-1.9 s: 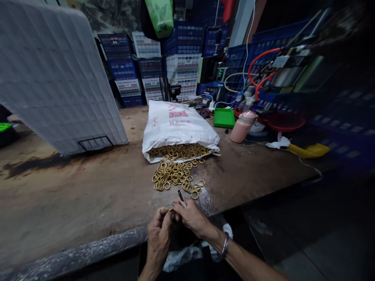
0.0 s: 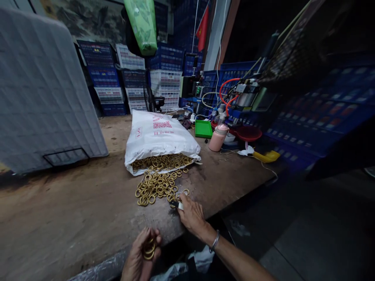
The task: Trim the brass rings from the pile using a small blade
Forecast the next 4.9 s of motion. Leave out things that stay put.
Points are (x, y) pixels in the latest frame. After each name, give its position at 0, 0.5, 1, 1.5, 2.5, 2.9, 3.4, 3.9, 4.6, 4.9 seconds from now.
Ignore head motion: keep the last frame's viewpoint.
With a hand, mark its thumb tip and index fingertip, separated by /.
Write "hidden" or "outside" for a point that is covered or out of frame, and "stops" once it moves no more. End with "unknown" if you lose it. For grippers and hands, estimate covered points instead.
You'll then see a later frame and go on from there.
small blade with white handle: (176, 205) (176, 202) (169, 206) (164, 207) (167, 206) (161, 217) (165, 207) (162, 211) (159, 220) (157, 222)
brass ring: (173, 205) (172, 211) (160, 218) (157, 219) (153, 223) hidden hidden hidden hidden hidden
brass ring: hidden hidden hidden hidden (161, 219) (159, 218) (156, 217) (151, 221) (149, 223) (146, 225)
small bunch of brass rings: (149, 251) hidden hidden hidden hidden (138, 242) (145, 245) hidden hidden hidden
left hand: (152, 229)/(153, 233) (162, 223)/(161, 218) (160, 220)/(161, 219) (156, 221)/(157, 226) (150, 225)/(150, 233) (139, 222)/(142, 226) (148, 224)/(149, 226) (151, 222)/(153, 227) stops
right hand: (182, 208)/(178, 201) (174, 204)/(172, 207) (160, 210)/(163, 217) (158, 210)/(160, 220) (175, 211)/(169, 209) (164, 222)/(163, 216) (160, 210)/(162, 213) (154, 213)/(158, 219) (161, 224)/(157, 227) (164, 228)/(156, 225)

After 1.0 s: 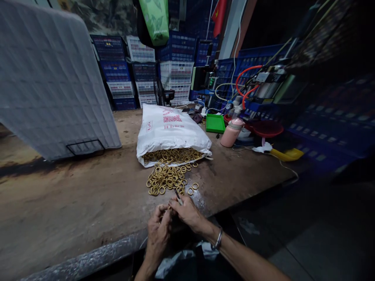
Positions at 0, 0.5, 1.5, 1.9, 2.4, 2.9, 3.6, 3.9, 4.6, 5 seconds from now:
small blade with white handle: (179, 197) (175, 198) (177, 197) (171, 207) (175, 198) (172, 201) (169, 210) (167, 211) (167, 208) (196, 181)
brass ring: hidden hidden (172, 209) (170, 208) (167, 207) (162, 209) (161, 212) (158, 213) (161, 215) hidden
small bunch of brass rings: hidden hidden hidden (150, 227) (156, 231) hidden hidden hidden hidden (158, 230)
left hand: (171, 210)/(171, 209) (167, 210)/(167, 215) (162, 213)/(161, 220) (151, 209)/(154, 213) (159, 212)/(160, 214) (162, 211)/(164, 216) (161, 210)/(162, 215) (163, 211)/(162, 216) (163, 217)/(164, 226) (162, 212)/(163, 215)
right hand: (171, 201)/(173, 207) (169, 200)/(170, 210) (184, 203)/(179, 201) (173, 211)/(173, 207) (170, 201)/(172, 204) (165, 203)/(168, 209) (171, 213)/(167, 215) (174, 217)/(167, 214) (177, 213)/(171, 209) (197, 185)/(196, 181)

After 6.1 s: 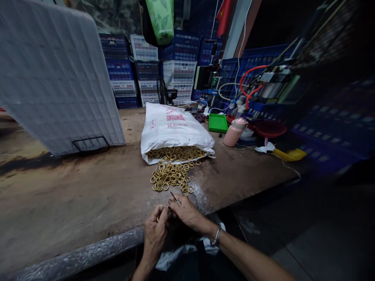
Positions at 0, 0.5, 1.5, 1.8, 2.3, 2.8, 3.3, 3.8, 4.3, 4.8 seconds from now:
small blade with white handle: (175, 199) (179, 200) (177, 202) (193, 186) (192, 187) (184, 203) (180, 205) (178, 211) (181, 196) (196, 161)
brass ring: (168, 208) (169, 208) (173, 215) hidden hidden hidden hidden hidden hidden hidden
brass ring: hidden hidden hidden hidden (190, 192) (176, 207) (174, 211) (172, 212) (177, 215) hidden
left hand: (170, 207)/(170, 214) (168, 208)/(167, 214) (172, 215)/(170, 224) (167, 208)/(170, 216) (171, 211)/(170, 213) (173, 209)/(174, 211) (176, 212)/(176, 219) (175, 210)/(174, 215) (178, 215)/(175, 221) unknown
right hand: (170, 201)/(173, 209) (173, 200)/(173, 208) (186, 208)/(181, 205) (195, 190)/(193, 187) (194, 190)/(193, 188) (179, 205)/(179, 207) (175, 206)/(179, 210) (183, 215)/(176, 212) (192, 201)/(185, 195) (197, 163)/(199, 161)

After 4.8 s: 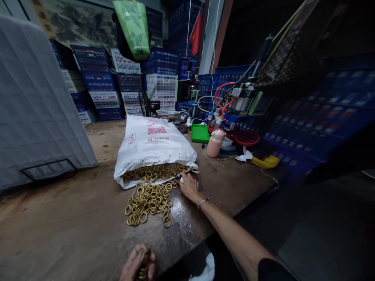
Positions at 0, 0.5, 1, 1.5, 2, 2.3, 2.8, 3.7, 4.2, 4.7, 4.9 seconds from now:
small blade with white handle: (179, 178) (172, 185) (175, 195) (169, 235) (165, 240) (164, 238) (166, 238) (175, 210) (170, 196) (172, 216) (164, 243)
brass ring: hidden hidden hidden (158, 242) (155, 250) (154, 250) (154, 254) outside hidden hidden hidden
brass ring: hidden hidden hidden hidden hidden hidden hidden hidden hidden (166, 223) (155, 252)
right hand: (180, 181)/(182, 178) (175, 187)/(171, 184) (175, 197)/(173, 195) (162, 238)/(159, 237) (156, 240)/(160, 252) (156, 240)/(162, 251) (158, 241)/(161, 256) (179, 215)/(173, 212) (173, 200)/(172, 198) (170, 220)/(166, 217) (158, 249)/(155, 250)

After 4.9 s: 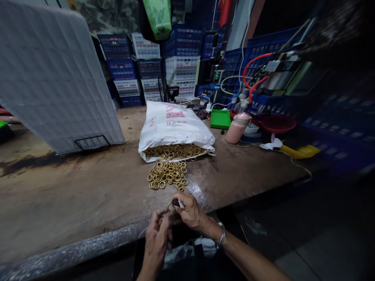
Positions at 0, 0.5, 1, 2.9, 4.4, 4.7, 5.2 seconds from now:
small blade with white handle: (179, 203) (175, 204) (174, 205) (192, 171) (173, 214) (170, 214) (183, 195)
brass ring: (172, 208) (167, 214) (166, 213) hidden hidden hidden hidden
brass ring: hidden hidden hidden (188, 173) (165, 215) (162, 216) (168, 217)
left hand: (169, 214)/(168, 215) (168, 214)/(170, 218) (165, 215)/(168, 223) unknown
right hand: (175, 207)/(172, 206) (168, 207)/(170, 215) (169, 205)/(171, 213) (192, 173)/(190, 171) (175, 218)/(169, 216) (178, 222)/(169, 215) (189, 199)/(184, 194)

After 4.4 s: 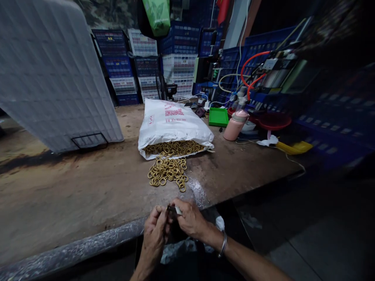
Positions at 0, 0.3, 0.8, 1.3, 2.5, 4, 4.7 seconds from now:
small blade with white handle: (175, 209) (172, 210) (184, 191) (180, 189) (174, 196) (173, 200) (180, 188)
brass ring: hidden hidden hidden (185, 179) (165, 207) (165, 213) hidden
brass ring: hidden hidden hidden hidden (183, 185) (183, 185) (179, 192)
small bunch of brass rings: hidden hidden (167, 234) (163, 226) hidden hidden (160, 226)
left hand: (166, 209)/(167, 215) (167, 209)/(167, 214) (172, 211)/(174, 219) (167, 207)/(168, 210) (165, 209)/(166, 213) (164, 212)/(163, 220) (161, 209)/(162, 212)
right hand: (177, 213)/(171, 212) (180, 217)/(170, 211) (190, 195)/(185, 190) (187, 192)/(181, 188) (166, 201)/(169, 208) (183, 205)/(176, 200) (182, 192)/(179, 192)

